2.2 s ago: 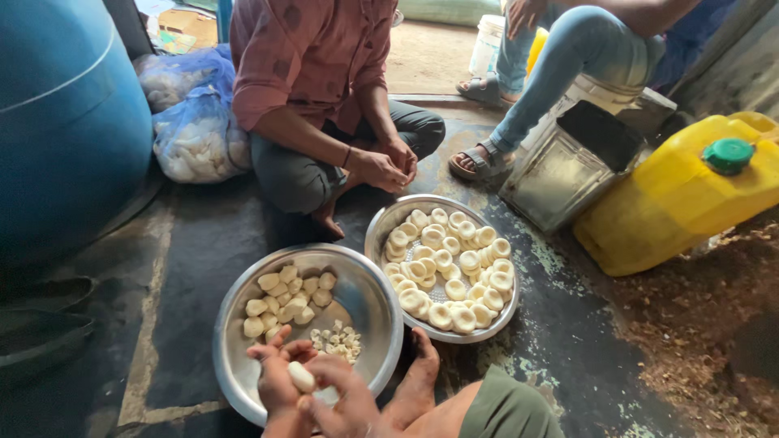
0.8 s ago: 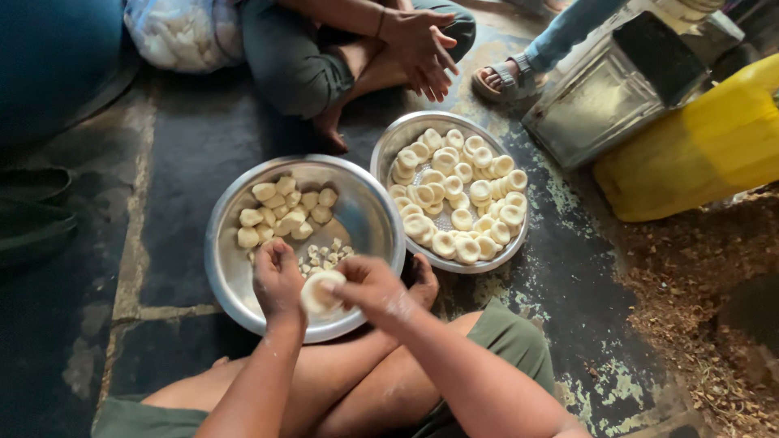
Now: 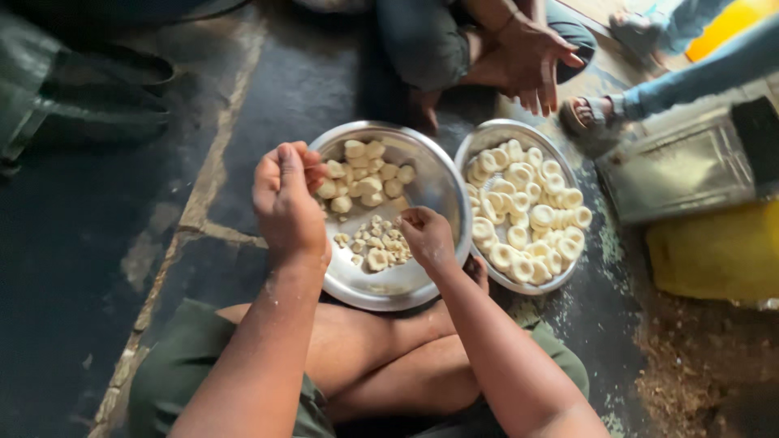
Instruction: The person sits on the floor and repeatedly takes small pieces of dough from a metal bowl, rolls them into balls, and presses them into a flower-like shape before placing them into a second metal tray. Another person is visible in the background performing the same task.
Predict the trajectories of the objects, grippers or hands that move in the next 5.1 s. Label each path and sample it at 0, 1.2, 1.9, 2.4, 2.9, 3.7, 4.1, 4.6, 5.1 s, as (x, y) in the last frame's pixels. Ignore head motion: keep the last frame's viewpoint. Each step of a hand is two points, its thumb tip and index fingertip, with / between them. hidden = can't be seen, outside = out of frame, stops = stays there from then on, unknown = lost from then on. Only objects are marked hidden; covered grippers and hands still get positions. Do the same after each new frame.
pale dough piece: hidden (428, 258) (424, 233) hidden hidden hidden hidden (412, 309) (421, 300)
left hand: (284, 152)/(305, 151) (427, 251)/(420, 274) (371, 223)/(393, 217) (395, 239)/(416, 213) (406, 247)/(401, 207) (415, 251)/(397, 203) (417, 248)/(405, 205) (400, 246)/(383, 217) (418, 257)/(400, 220)
right hand: (401, 222)/(405, 219) (423, 272)/(424, 247) (423, 265)/(425, 234) (442, 264)/(439, 207) (442, 268)/(427, 222) (444, 268)/(431, 221) (442, 262)/(427, 219) (468, 268)/(433, 221) (469, 255)/(436, 211)

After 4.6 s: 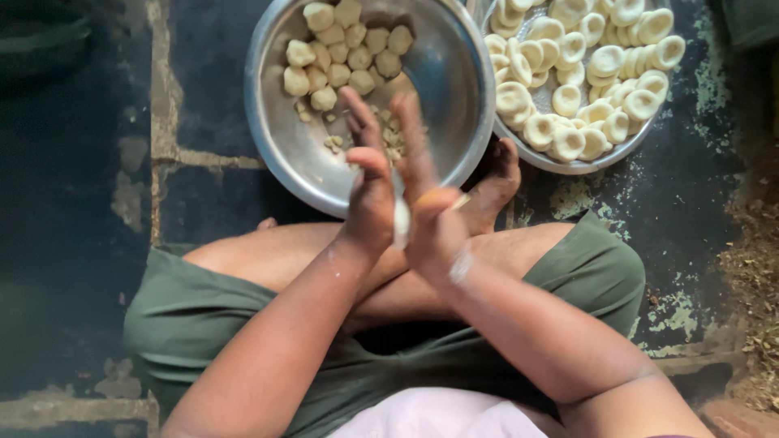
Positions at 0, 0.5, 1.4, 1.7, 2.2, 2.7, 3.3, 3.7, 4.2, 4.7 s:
pale dough piece: (400, 221) (413, 207) (384, 152) (351, 178) (368, 209) (384, 238) (592, 77) hidden hidden hidden
left hand: (364, 150)/(351, 99) (386, 168)/(373, 102) (323, 136)/(365, 117) (276, 133)/(335, 112) (374, 168)/(409, 125) (382, 151)/(403, 146) (309, 102)/(318, 104) (215, 72)/(233, 68) (187, 60)/(208, 60) (366, 110)/(354, 139)
right hand: (451, 185)/(413, 102) (455, 162)/(422, 82) (385, 170)/(393, 136) (359, 231)/(355, 188) (360, 226)/(370, 163) (402, 200)/(398, 135) (525, 103)/(521, 103) (400, 133)/(406, 127) (367, 109)/(364, 98) (390, 132)/(386, 88)

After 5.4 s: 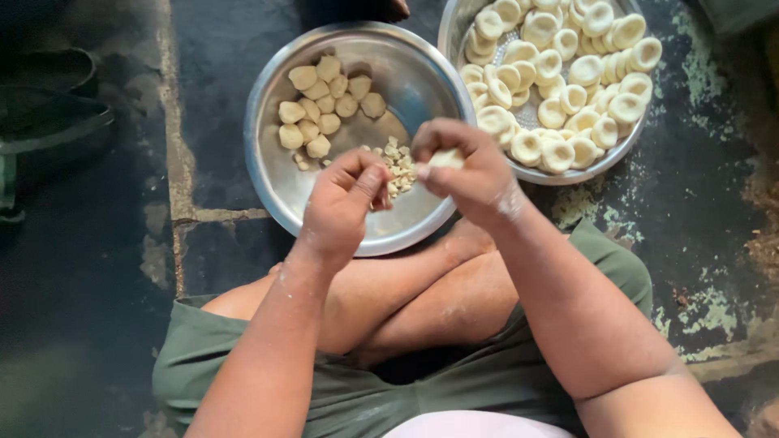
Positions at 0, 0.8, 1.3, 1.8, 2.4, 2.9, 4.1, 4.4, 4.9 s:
pale dough piece: (444, 161) (377, 224) (364, 219) (375, 230) (381, 229) (386, 231) (367, 162) (378, 158) (382, 214)
left hand: (379, 170)/(387, 180) (303, 199)/(332, 117) (313, 193)/(325, 120) (331, 191)/(342, 124) (344, 188)/(333, 126) (365, 178)/(345, 122) (328, 157)/(381, 144) (309, 151)/(346, 138) (347, 154)/(397, 152)
right hand: (419, 170)/(418, 163) (381, 196)/(387, 110) (379, 223)/(366, 119) (405, 224)/(381, 135) (409, 179)/(370, 133) (406, 183)/(366, 115) (382, 193)/(376, 158) (390, 164)/(381, 144) (376, 207)/(368, 201)

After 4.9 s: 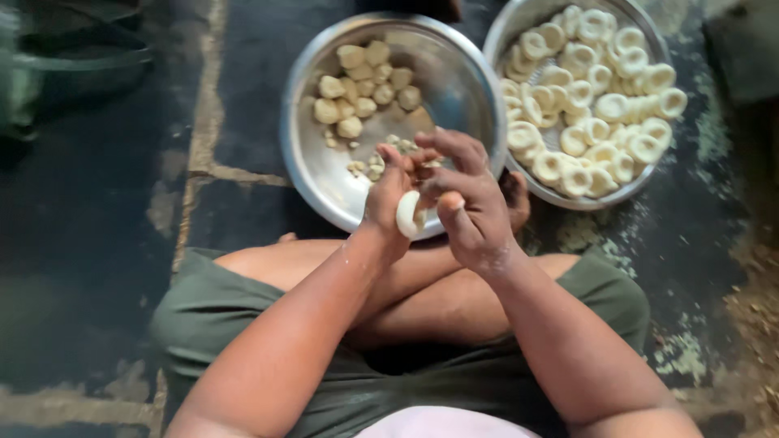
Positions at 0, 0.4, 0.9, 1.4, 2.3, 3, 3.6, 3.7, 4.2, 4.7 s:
pale dough piece: (409, 214) (396, 248) (388, 202) hidden hidden hidden hidden hidden hidden hidden
pale dough piece: hidden hidden hidden hidden hidden (452, 200) (484, 189) (490, 187) (444, 212) (445, 192)
left hand: (387, 148)/(433, 156) (386, 206)/(406, 154) (375, 140)/(386, 138) (351, 118)/(372, 122) (176, 78)/(249, 84) (451, 173)/(442, 194) (416, 186)/(420, 186) (409, 196)/(427, 191) (408, 177)/(454, 130) (407, 180)/(427, 108)
right hand: (437, 203)/(418, 198) (389, 201)/(389, 149) (401, 201)/(387, 198) (472, 158)/(471, 169) (367, 144)/(373, 128) (433, 223)/(439, 170) (479, 157)/(470, 175) (493, 157)/(484, 157) (464, 179)/(464, 110) (475, 160)/(471, 93)

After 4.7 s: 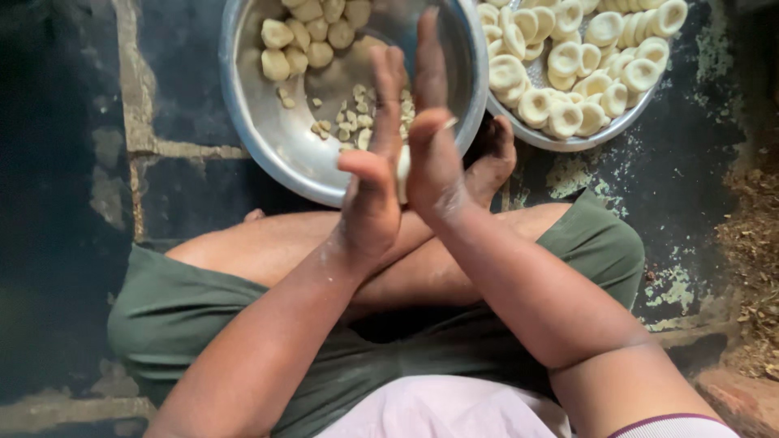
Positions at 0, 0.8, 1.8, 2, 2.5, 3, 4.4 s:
pale dough piece: (403, 173) (392, 177) (402, 208) (390, 208) (385, 214) (376, 136) (385, 234)
left hand: (348, 169)/(373, 63) (355, 164)/(345, 64) (370, 164)/(339, 79) (358, 156)/(341, 79) (344, 141)/(329, 78) (332, 121)/(385, 104) (387, 147)/(403, 150)
right hand: (435, 131)/(428, 37) (546, 136)/(430, 50) (470, 199)/(411, 96) (443, 165)/(386, 94) (468, 168)/(377, 79) (385, 167)/(391, 123) (386, 194)/(386, 103)

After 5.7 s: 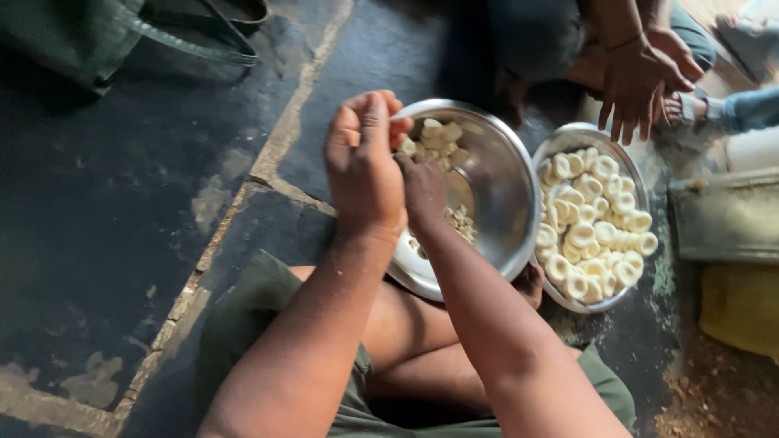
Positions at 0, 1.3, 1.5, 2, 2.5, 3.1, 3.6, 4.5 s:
pale dough piece: hidden (514, 274) (507, 263) hidden hidden (511, 276) (503, 282) (490, 292)
left hand: (373, 100)/(388, 100) (470, 235)/(465, 253) (459, 223)/(460, 216) (467, 220)/(509, 224) (492, 226)/(497, 189) (523, 255)/(504, 191) (507, 248)/(490, 189) (493, 240)/(468, 190)
right hand: (399, 174)/(398, 161) (500, 279)/(501, 265) (512, 245)/(505, 244) (532, 237)/(546, 189) (525, 265)/(521, 202) (533, 275)/(512, 210) (555, 268)/(527, 201) (551, 282)/(507, 210)

